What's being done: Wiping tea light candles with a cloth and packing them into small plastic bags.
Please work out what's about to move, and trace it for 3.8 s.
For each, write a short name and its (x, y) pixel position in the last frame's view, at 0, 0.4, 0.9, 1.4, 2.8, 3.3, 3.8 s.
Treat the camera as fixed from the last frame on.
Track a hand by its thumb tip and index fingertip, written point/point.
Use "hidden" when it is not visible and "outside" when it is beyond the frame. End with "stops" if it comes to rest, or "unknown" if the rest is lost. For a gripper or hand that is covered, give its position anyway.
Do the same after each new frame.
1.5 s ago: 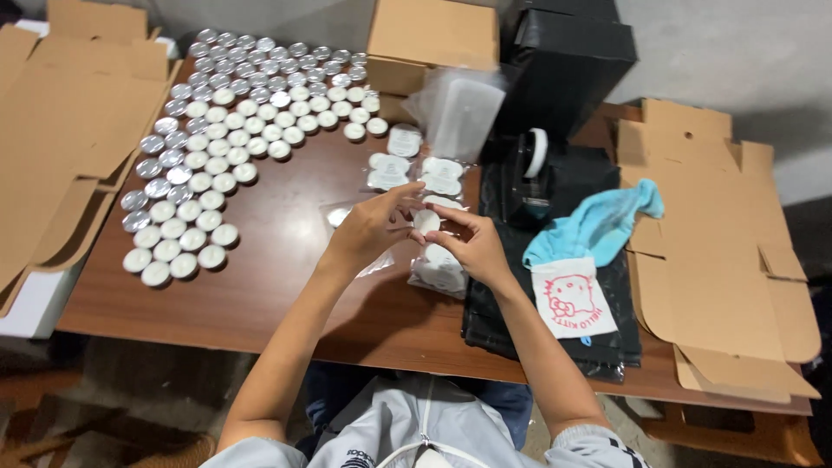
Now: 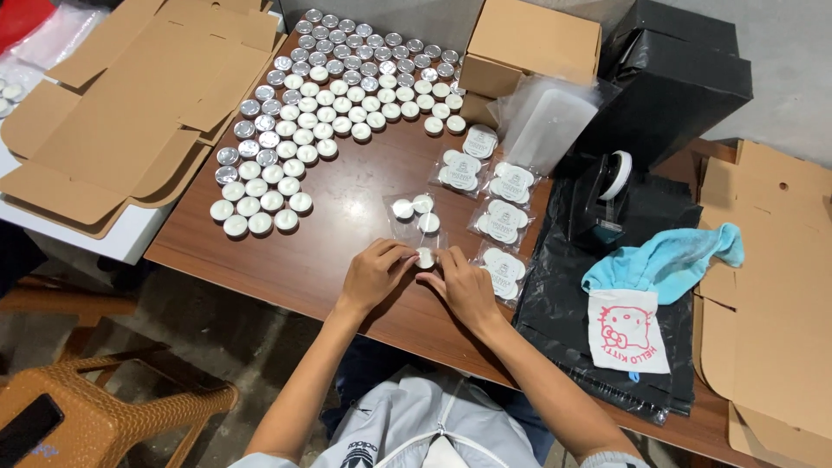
white tea light candle: (425, 259) (424, 257) (419, 248) (414, 236) (413, 230) stops
left hand: (414, 257)/(415, 256) (413, 258)/(413, 258) (412, 259)/(414, 259) (413, 259)/(416, 258) (417, 261)/(416, 259) (417, 264)/(410, 261) (424, 276)/(412, 267)
right hand: (420, 275)/(436, 255) (426, 273)/(437, 270) (421, 273)/(427, 268) (413, 280)/(419, 252) (403, 284)/(406, 242) (469, 218)/(474, 209) (503, 149)/(466, 147)

